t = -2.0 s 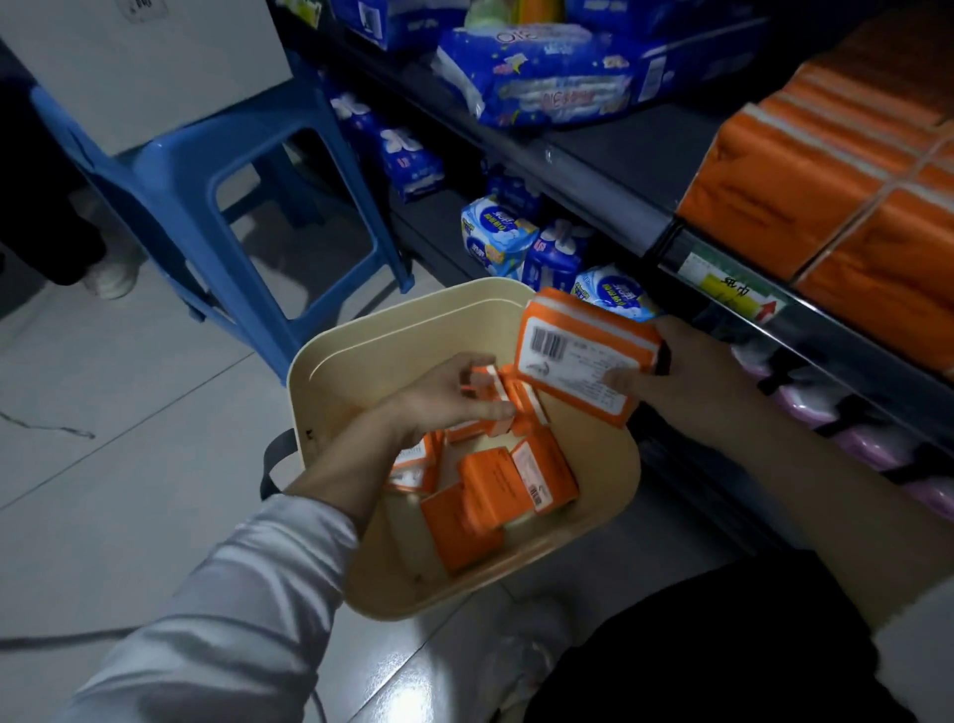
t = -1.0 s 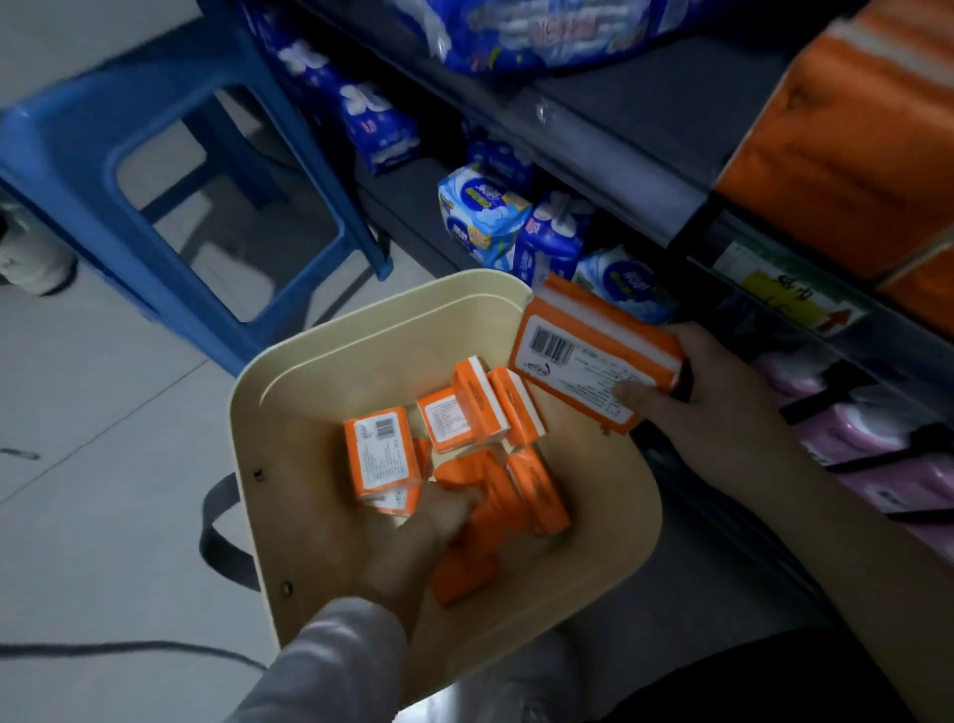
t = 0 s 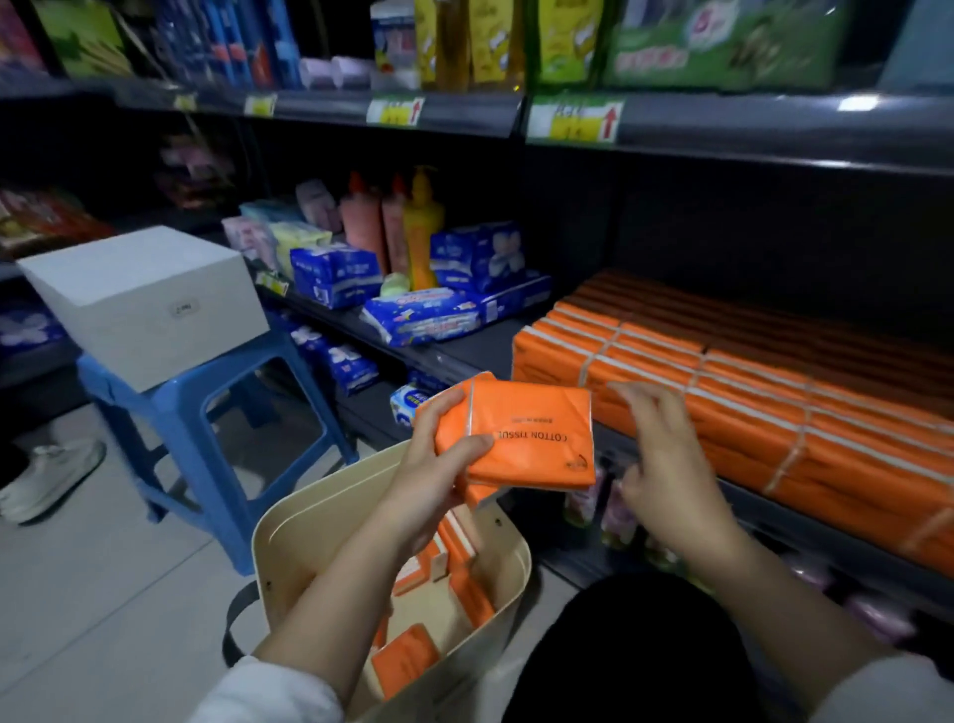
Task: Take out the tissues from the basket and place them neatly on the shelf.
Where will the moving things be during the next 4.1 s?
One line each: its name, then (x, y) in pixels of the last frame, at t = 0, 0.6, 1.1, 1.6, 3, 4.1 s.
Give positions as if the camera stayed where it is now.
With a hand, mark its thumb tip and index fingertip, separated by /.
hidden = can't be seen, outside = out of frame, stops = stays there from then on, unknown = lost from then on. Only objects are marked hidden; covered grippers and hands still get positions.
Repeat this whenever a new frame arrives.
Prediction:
orange tissue pack: (532, 434) (881, 447) outside outside outside outside
orange tissue pack: (455, 425) (841, 410) outside outside outside outside
left hand: (490, 433)/(470, 389) (809, 450)/(786, 379) outside outside outside outside
right hand: (634, 461)/(607, 376) (886, 482)/(881, 473) outside outside outside outside

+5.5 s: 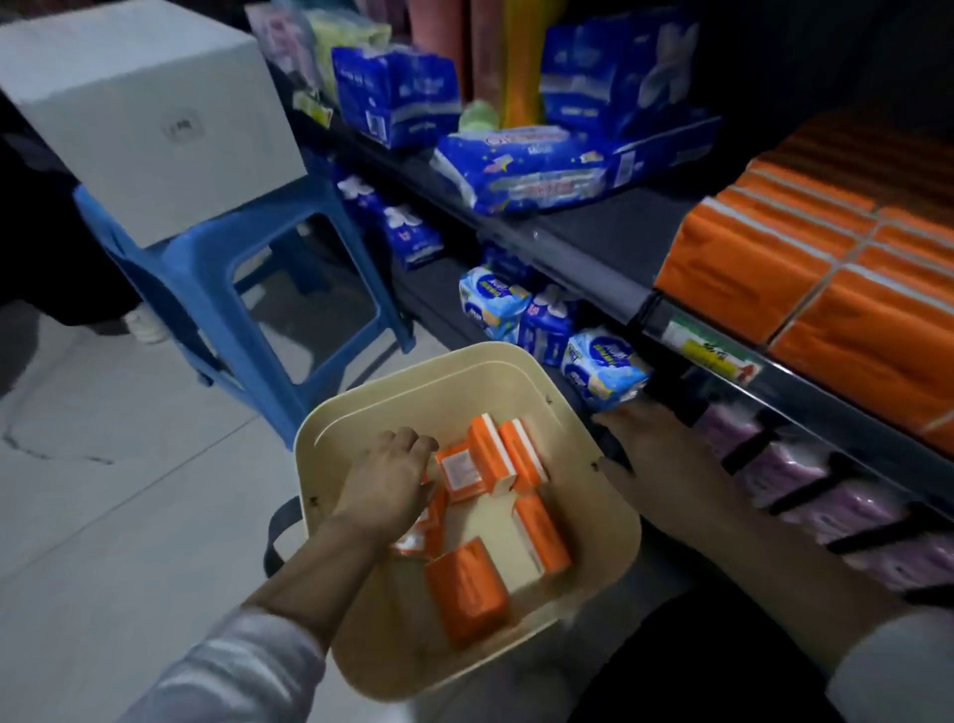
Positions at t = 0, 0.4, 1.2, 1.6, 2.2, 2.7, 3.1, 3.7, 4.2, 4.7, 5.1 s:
orange tissue pack: (490, 452) (500, 452) (543, 457) (619, 417) (621, 410) (624, 400) (648, 376) (938, 343) outside outside (911, 149)
orange tissue pack: (522, 453) (522, 453) (522, 453) (522, 453) (528, 456) (519, 470) (536, 419) (721, 417) outside (888, 111) (825, 117)
left hand: (439, 472)/(440, 432) (497, 437)/(502, 413) (530, 454)/(525, 428) (511, 411)/(512, 349) (515, 444)/(530, 422) (510, 467)/(509, 426) (523, 384)/(509, 394) (687, 453)/(665, 325) outside/(888, 185) (807, 130)/(760, 100) (745, 118)/(713, 140)
right hand: (594, 457)/(585, 412) (602, 449)/(597, 415) (564, 476)/(574, 390) (628, 424)/(639, 375) (623, 418)/(638, 382) (628, 410)/(639, 378) (654, 388)/(671, 351) outside outside outside outside

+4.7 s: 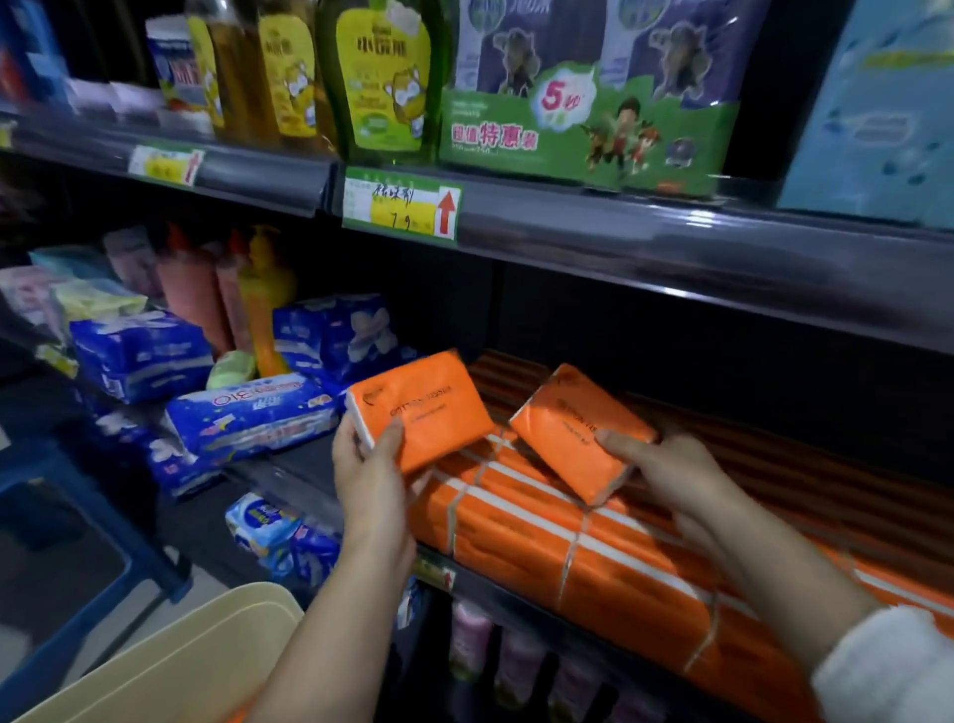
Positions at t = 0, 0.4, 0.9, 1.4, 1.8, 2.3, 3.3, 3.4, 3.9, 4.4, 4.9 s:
orange tissue pack: (581, 432) (515, 388) (512, 391) (496, 391) stops
orange tissue pack: (420, 410) (408, 407) (425, 412) (546, 436) (599, 424) (592, 419) (579, 412) stops
left hand: (392, 416)/(368, 393) (370, 399)/(361, 410) (387, 393)/(378, 401) (503, 427)/(488, 415) (513, 481)/(485, 443) (512, 481)/(483, 442) outside outside outside outside outside/(226, 720)
right hand: (588, 432)/(604, 431) (530, 368)/(534, 375) (545, 367)/(548, 374) (588, 434)/(578, 440) (634, 411)/(628, 426) (593, 454)/(623, 430) (378, 648)/(400, 570) (314, 691)/(340, 619) (309, 699)/(328, 633) (358, 695)/(374, 654) (281, 722)/(320, 641)

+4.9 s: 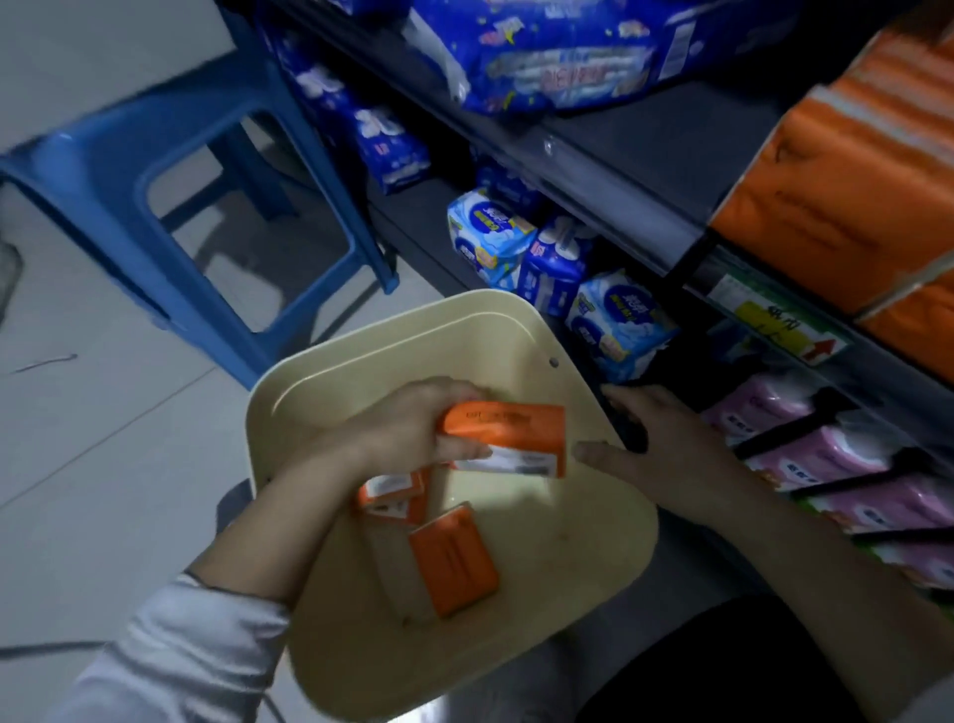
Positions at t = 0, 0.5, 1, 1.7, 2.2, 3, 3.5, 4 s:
orange tissue pack: (504, 438) (575, 388) (585, 373) (626, 376) outside hidden outside outside
orange tissue pack: (453, 559) (453, 559) (469, 564) (519, 460) hidden hidden hidden outside
right hand: (568, 440)/(595, 372) (584, 412)/(621, 379) (592, 392)/(625, 368) (636, 379)/(671, 357) outside unknown

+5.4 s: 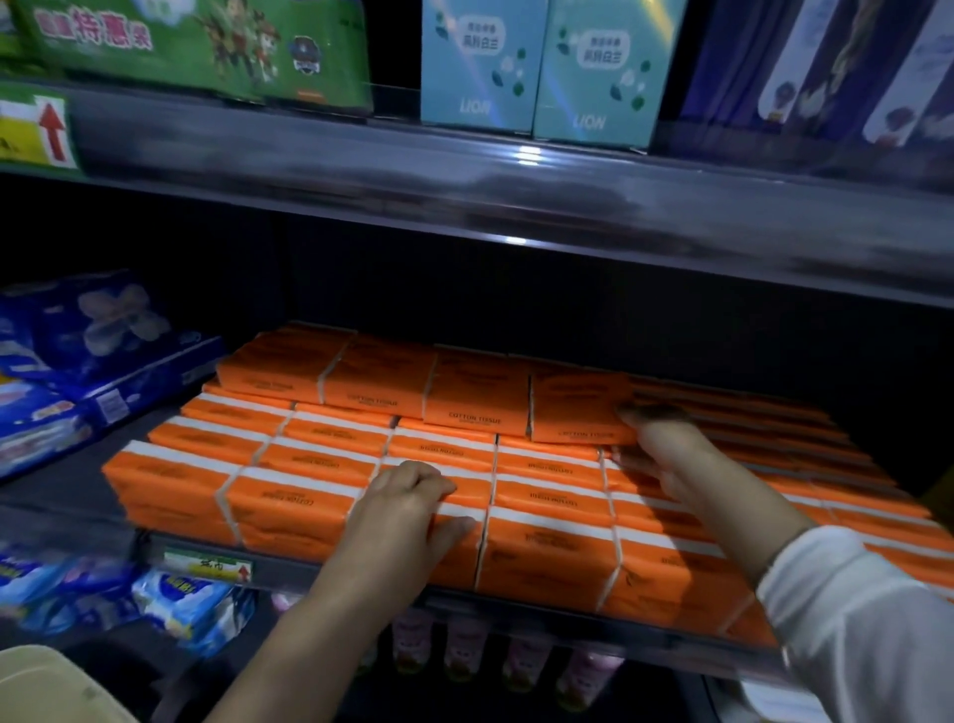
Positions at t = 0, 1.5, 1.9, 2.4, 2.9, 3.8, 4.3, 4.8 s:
left hand: (472, 510)/(461, 465) outside outside outside outside outside outside outside
right hand: (611, 404)/(613, 416) outside/(66, 701) outside outside outside outside/(63, 718) outside/(4, 680) outside

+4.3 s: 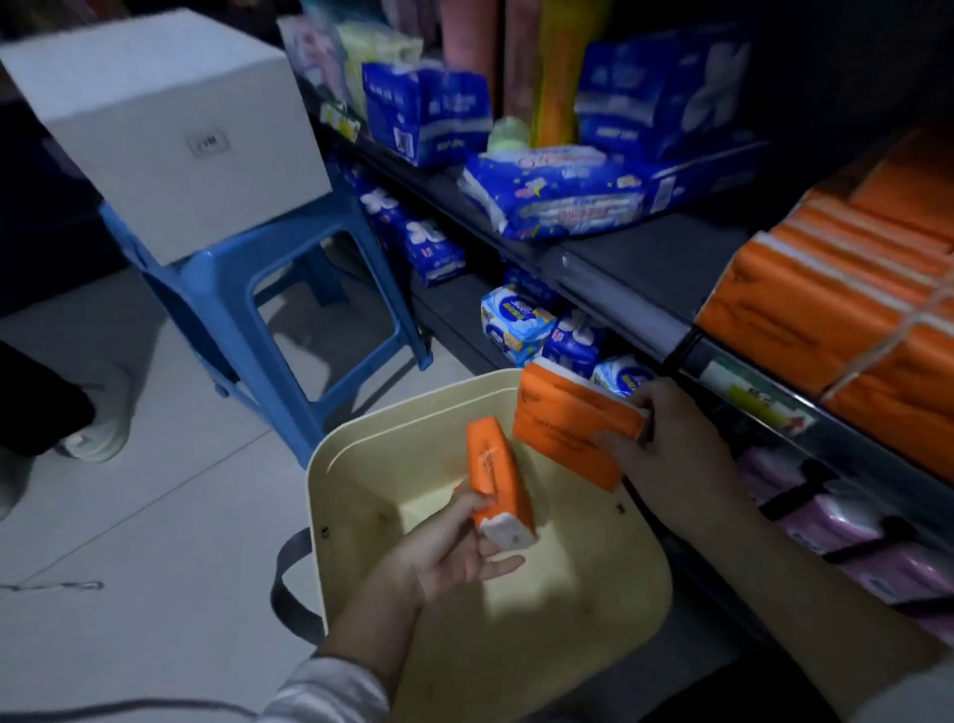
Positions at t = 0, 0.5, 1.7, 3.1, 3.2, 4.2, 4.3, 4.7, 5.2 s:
orange tissue pack: (578, 423) (608, 434) hidden outside outside stops
orange tissue pack: (499, 483) (517, 497) hidden outside outside hidden hidden hidden hidden
left hand: (507, 508)/(516, 501) (527, 489)/(547, 475) unknown
right hand: (593, 431)/(622, 407) (650, 456)/(679, 425) unknown

